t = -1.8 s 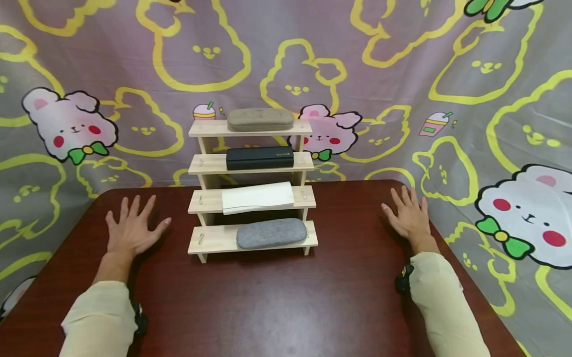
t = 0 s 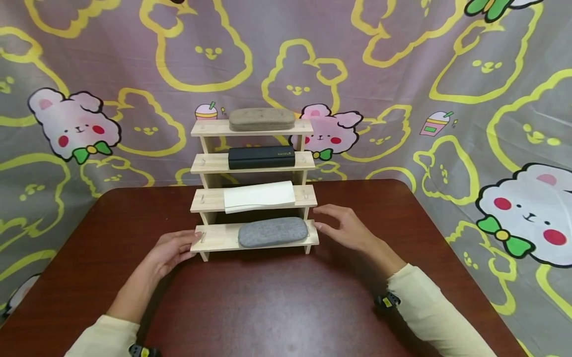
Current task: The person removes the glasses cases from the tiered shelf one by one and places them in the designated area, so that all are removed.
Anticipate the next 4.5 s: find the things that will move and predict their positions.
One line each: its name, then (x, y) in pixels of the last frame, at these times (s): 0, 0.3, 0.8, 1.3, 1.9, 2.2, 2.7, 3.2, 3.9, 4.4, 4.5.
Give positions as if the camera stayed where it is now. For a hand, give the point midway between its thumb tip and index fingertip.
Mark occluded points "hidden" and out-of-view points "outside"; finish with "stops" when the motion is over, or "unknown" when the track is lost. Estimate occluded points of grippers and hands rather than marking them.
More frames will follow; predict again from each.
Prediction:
gray oval glasses case: (273, 232) (273, 232) (273, 232) (273, 232) (274, 233) (275, 233) (279, 234) (289, 227) (307, 211) (323, 195) (327, 192)
right hand: (314, 219) (305, 223) (296, 230) (293, 231) (293, 234) (294, 234) (298, 233) (309, 227) (328, 212) (345, 199) (349, 196)

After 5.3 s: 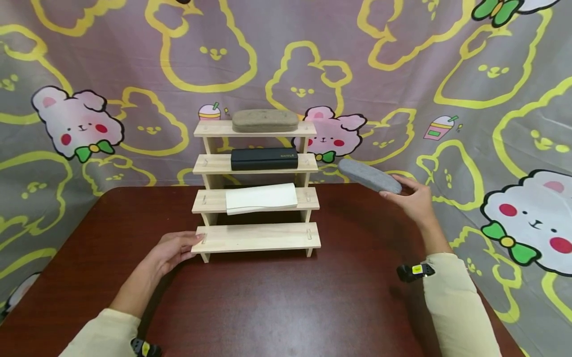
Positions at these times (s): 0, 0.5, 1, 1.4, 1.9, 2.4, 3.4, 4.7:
gray oval glasses case: (369, 176) (386, 179) (384, 194) (381, 199) stops
right hand: (388, 184) (402, 188) (401, 200) (401, 204) (402, 208) (402, 208) (393, 193) (313, 195)

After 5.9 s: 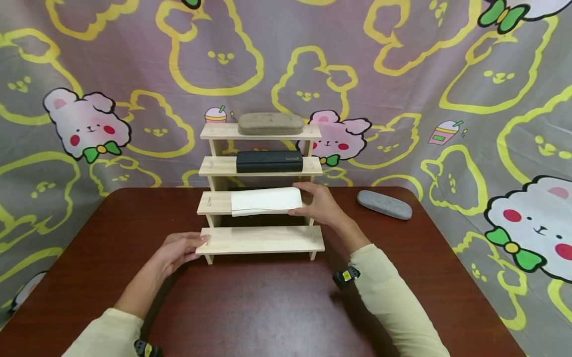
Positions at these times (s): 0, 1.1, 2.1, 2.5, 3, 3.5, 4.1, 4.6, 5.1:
white angular glasses case: (266, 201) (267, 201) (281, 189) (297, 182) (322, 180) (342, 181) (367, 189) (380, 204) (381, 214)
right hand: (291, 199) (290, 201) (307, 191) (322, 186) (348, 186) (368, 188) (391, 198) (404, 214) (404, 222)

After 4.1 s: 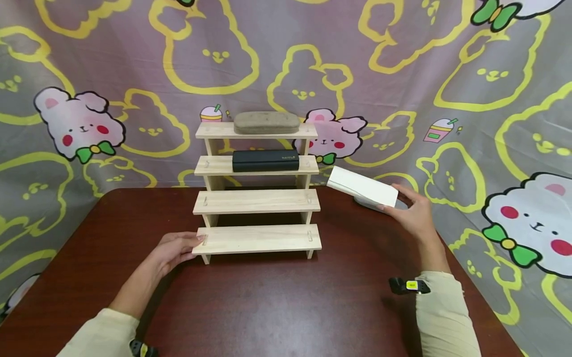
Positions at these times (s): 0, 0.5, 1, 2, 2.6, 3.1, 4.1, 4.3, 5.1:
white angular glasses case: (363, 187) (377, 200) (377, 211) (382, 207) stops
right hand: (387, 196) (399, 212) (399, 220) (404, 218) (407, 218) (406, 219) (368, 193) (348, 186) (295, 161)

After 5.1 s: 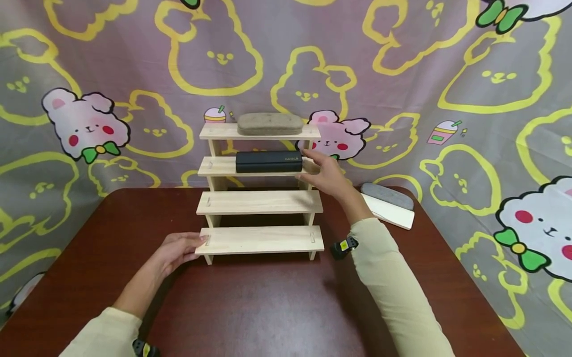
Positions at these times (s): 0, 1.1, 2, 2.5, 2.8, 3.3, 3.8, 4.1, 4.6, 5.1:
black rectangular glasses case: (269, 162) (270, 162) (272, 163) (282, 164) (291, 165) (308, 165) (327, 167) (340, 169) (363, 180) (378, 199)
right hand: (298, 162) (289, 161) (291, 165) (301, 167) (311, 168) (328, 170) (347, 173) (361, 176) (382, 189) (398, 209)

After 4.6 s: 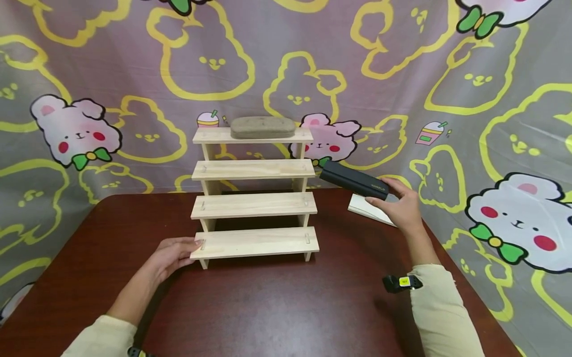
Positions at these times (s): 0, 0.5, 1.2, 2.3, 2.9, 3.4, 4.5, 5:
black rectangular glasses case: (355, 180) (370, 199) (376, 223) (377, 225) (377, 224) (376, 224) (366, 223) hidden
right hand: (373, 189) (390, 208) (394, 229) (397, 233) (397, 232) (398, 222) (335, 163) (299, 141)

